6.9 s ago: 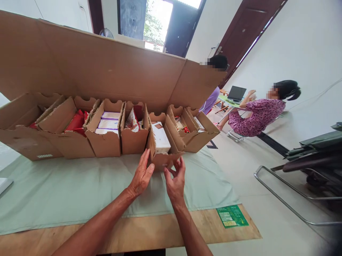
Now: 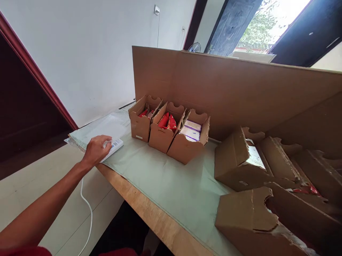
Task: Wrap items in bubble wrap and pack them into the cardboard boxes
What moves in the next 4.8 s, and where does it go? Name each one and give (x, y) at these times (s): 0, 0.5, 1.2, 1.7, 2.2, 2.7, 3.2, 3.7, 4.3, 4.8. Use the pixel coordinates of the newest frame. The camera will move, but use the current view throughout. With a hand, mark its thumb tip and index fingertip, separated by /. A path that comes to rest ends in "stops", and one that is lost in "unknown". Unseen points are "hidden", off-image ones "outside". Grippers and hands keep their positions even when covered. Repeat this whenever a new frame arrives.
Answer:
bubble wrap sheet: (102, 133) (167, 191) (169, 201) (172, 199) (173, 195) (169, 193) (173, 192) (174, 193) (173, 193) (174, 189)
left hand: (108, 143)/(112, 141) (163, 221)/(168, 228) (139, 202)/(143, 206) (150, 198)/(155, 186) (155, 175)/(159, 166) (154, 175)/(152, 174) (156, 189)/(153, 169) (159, 196)/(154, 178) (161, 196)/(165, 184) (164, 194)/(166, 181)

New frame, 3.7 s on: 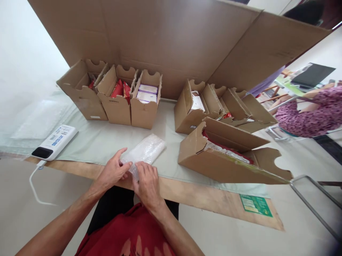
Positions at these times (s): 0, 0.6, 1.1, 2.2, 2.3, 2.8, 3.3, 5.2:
cardboard box with red and white pouch: (229, 154) (229, 154) (229, 154) (229, 154) (229, 154) (229, 154) (229, 154) (171, 154)
bubble wrap sheet: (144, 153) (143, 153) (144, 150) (144, 168) (149, 169) (314, 161) (224, 143) (182, 108)
left hand: (130, 160)/(124, 148) (133, 160)/(136, 149) (136, 157)/(136, 147) (143, 165)/(140, 147) (146, 165)/(144, 145) (203, 160)/(213, 131) (230, 162)/(225, 155) (150, 161)/(144, 147)
right hand: (135, 175)/(133, 164) (150, 170)/(148, 160) (147, 166)/(142, 162) (152, 174)/(155, 161) (158, 183)/(171, 157) (317, 172)/(336, 164) (237, 146)/(234, 141) (196, 186)/(199, 173)

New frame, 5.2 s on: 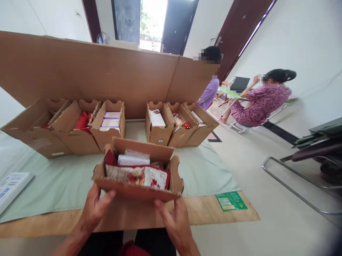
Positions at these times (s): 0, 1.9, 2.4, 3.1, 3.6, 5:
cardboard box with red and white pouch: (138, 174) (136, 156) (135, 137) (137, 136) (140, 128) (139, 127)
cardboard box with purple and white packs: (109, 124) (109, 124) (109, 124) (109, 124) (109, 124) (126, 183)
left hand: (115, 189)/(112, 174) (129, 186)/(121, 162) (132, 160)/(125, 151) (130, 160)/(127, 150) (133, 148)/(129, 139) (75, 177)/(77, 168)
right hand: (162, 203)/(166, 187) (144, 190)/(149, 174) (146, 170)/(152, 151) (165, 136)/(164, 136) (161, 138)/(161, 135) (157, 194)/(153, 195)

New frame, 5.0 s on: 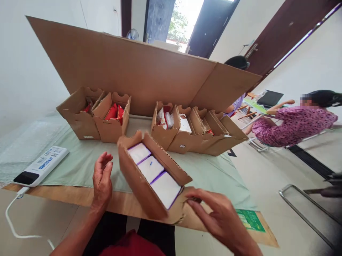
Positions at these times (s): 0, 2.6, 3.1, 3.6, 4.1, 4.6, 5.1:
cardboard box with purple and white packs: (152, 176) (208, 160) stops
bubble wrap sheet: hidden (49, 148) (147, 208) (142, 185) (140, 180) (136, 179) (139, 179)
left hand: (110, 161)/(109, 153) (38, 147)/(42, 154) (134, 175)/(131, 181) (132, 154)/(130, 152) (131, 165)/(134, 152) (127, 174)/(128, 158) (121, 196)/(127, 174)
right hand: (188, 194)/(182, 193) (215, 192)/(220, 187) (189, 215)/(178, 182) (168, 186)/(167, 185) (161, 180)/(160, 170) (151, 177)/(151, 165) (156, 210)/(157, 191)

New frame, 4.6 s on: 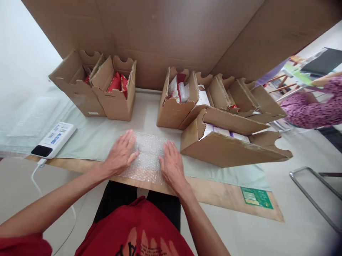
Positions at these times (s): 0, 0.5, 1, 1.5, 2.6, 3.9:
bubble wrap sheet: (145, 157) (148, 157) (145, 168) (150, 167) (150, 158) (172, 165)
left hand: (136, 152)/(136, 137) (131, 172)/(136, 153) (125, 185)/(136, 174) (132, 155)/(131, 156) (148, 177)/(152, 161) (141, 151)/(138, 147)
right hand: (160, 156)/(161, 144) (165, 186)/(166, 170) (162, 194)/(159, 196) (173, 168)/(172, 167) (159, 176)/(157, 163) (213, 180)/(206, 168)

